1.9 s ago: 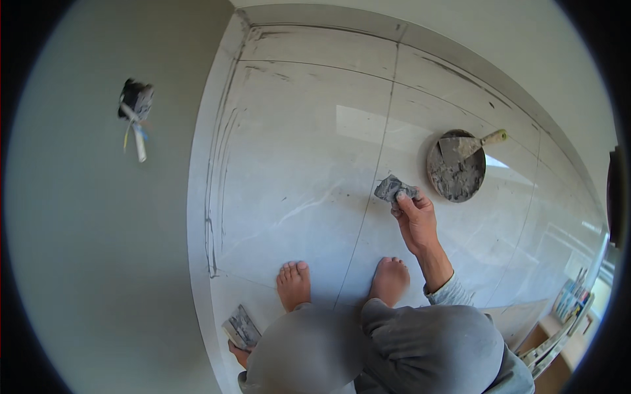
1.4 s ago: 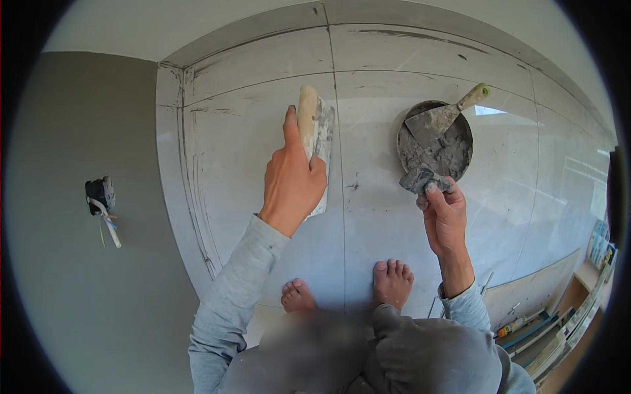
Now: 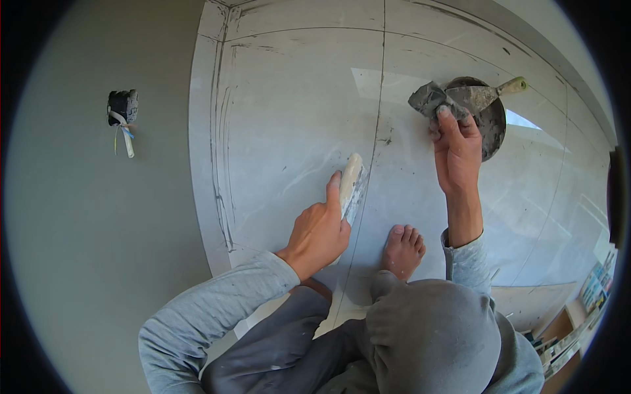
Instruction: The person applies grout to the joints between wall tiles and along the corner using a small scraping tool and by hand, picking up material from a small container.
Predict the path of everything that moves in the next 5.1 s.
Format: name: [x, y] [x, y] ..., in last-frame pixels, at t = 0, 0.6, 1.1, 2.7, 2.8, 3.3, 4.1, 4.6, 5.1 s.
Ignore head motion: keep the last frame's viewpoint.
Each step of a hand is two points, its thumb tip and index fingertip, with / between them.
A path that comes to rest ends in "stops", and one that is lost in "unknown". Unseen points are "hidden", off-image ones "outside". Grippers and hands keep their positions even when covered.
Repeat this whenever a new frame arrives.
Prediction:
wide metal scraper with wooden grip: [352, 192] [350, 263] [345, 296] [284, 184] stops
small dark grout scraping pad: [434, 101] [428, 103] [397, 90] [494, 142] [494, 140] [472, 113] [390, 60] [387, 89] [375, 75]
left hand: [341, 222]/[333, 177] [340, 294]/[337, 266] [334, 322]/[332, 299] [412, 196]/[418, 158] [412, 202]/[420, 163] [399, 102]/[381, 66] [366, 207]/[367, 181] [307, 190]/[301, 168] [290, 189]/[266, 170]
right hand: [443, 109]/[444, 105] [442, 114]/[444, 110] [415, 101]/[417, 100] [504, 151]/[501, 143] [502, 150]/[500, 143] [481, 114]/[476, 103] [411, 66]/[389, 60] [408, 93]/[388, 87] [399, 87]/[388, 84]

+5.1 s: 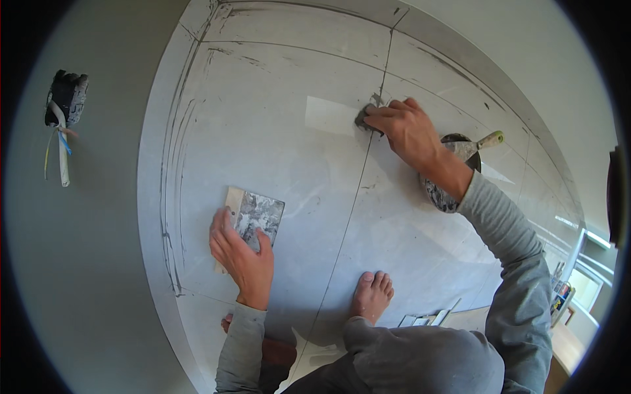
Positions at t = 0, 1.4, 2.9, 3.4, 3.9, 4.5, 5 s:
small dark grout scraping pad: [367, 118] [343, 211] [362, 201] [381, 108] [375, 114] [369, 171] [362, 129]
left hand: [254, 234]/[228, 211] [241, 225]/[210, 203] stops
right hand: [390, 135]/[379, 130] [364, 217]/[348, 206] [380, 206]/[363, 195] [397, 120]/[383, 108] [396, 128]/[376, 116] [392, 172]/[372, 163] [376, 142]/[371, 139]

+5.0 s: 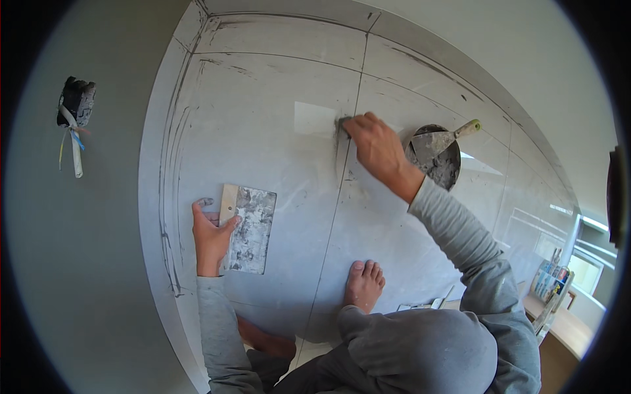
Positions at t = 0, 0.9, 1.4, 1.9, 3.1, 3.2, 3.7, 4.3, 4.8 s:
small dark grout scraping pad: [345, 125] [359, 95] [362, 102] [349, 137] [434, 187] [442, 179] [423, 182] [368, 214] [348, 226]
round grout bowl with putty knife: [433, 160] [433, 160] [433, 160] [433, 160] [433, 160] [433, 160] [433, 169] [440, 192] [440, 192]
right hand: [359, 137]/[354, 134] [376, 96]/[361, 88] [383, 100]/[365, 92] [367, 149]/[350, 136] [431, 199]/[429, 183] [441, 186]/[437, 171] [424, 193]/[420, 177] [383, 226]/[370, 216] [364, 244]/[351, 232]

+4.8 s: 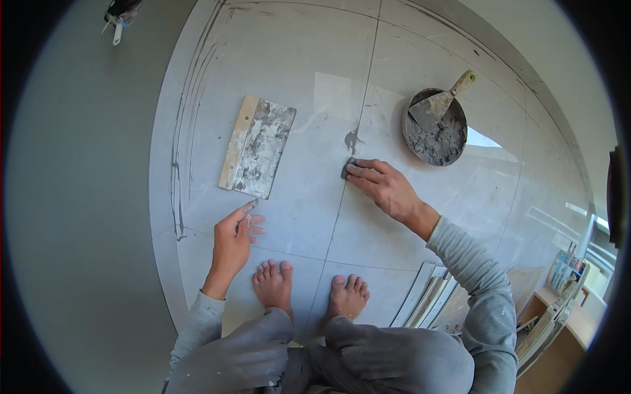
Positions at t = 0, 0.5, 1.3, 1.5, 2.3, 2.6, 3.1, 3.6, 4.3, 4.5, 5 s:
small dark grout scraping pad: [349, 169] [340, 202] [349, 236] [354, 137] [357, 119] [351, 115] [367, 125] [367, 75] [363, 94] [370, 114] [364, 114]
left hand: [248, 216]/[255, 204] [244, 229]/[251, 219] [247, 235]/[254, 225] [253, 234]/[258, 223] [252, 232]/[256, 219] [250, 233]/[254, 220] stops
right hand: [366, 188]/[353, 175] [360, 220]/[345, 209] [364, 236]/[347, 230] [369, 148]/[355, 136] [380, 137]/[360, 125] [367, 124]/[355, 113] [378, 126]/[369, 119] [383, 83]/[369, 73] [377, 104]/[365, 97] [382, 114]/[373, 109] [379, 119]/[364, 110]

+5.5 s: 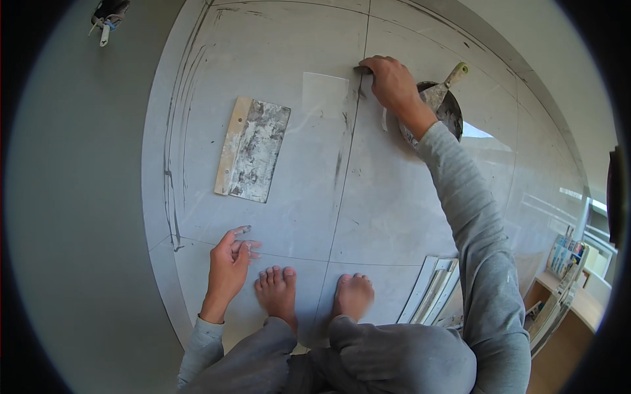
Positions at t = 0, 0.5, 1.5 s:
small dark grout scraping pad: [363, 70] [357, 73] [351, 143]
right hand: [376, 78]/[362, 67] [377, 84]/[359, 74] [370, 137]/[355, 129]

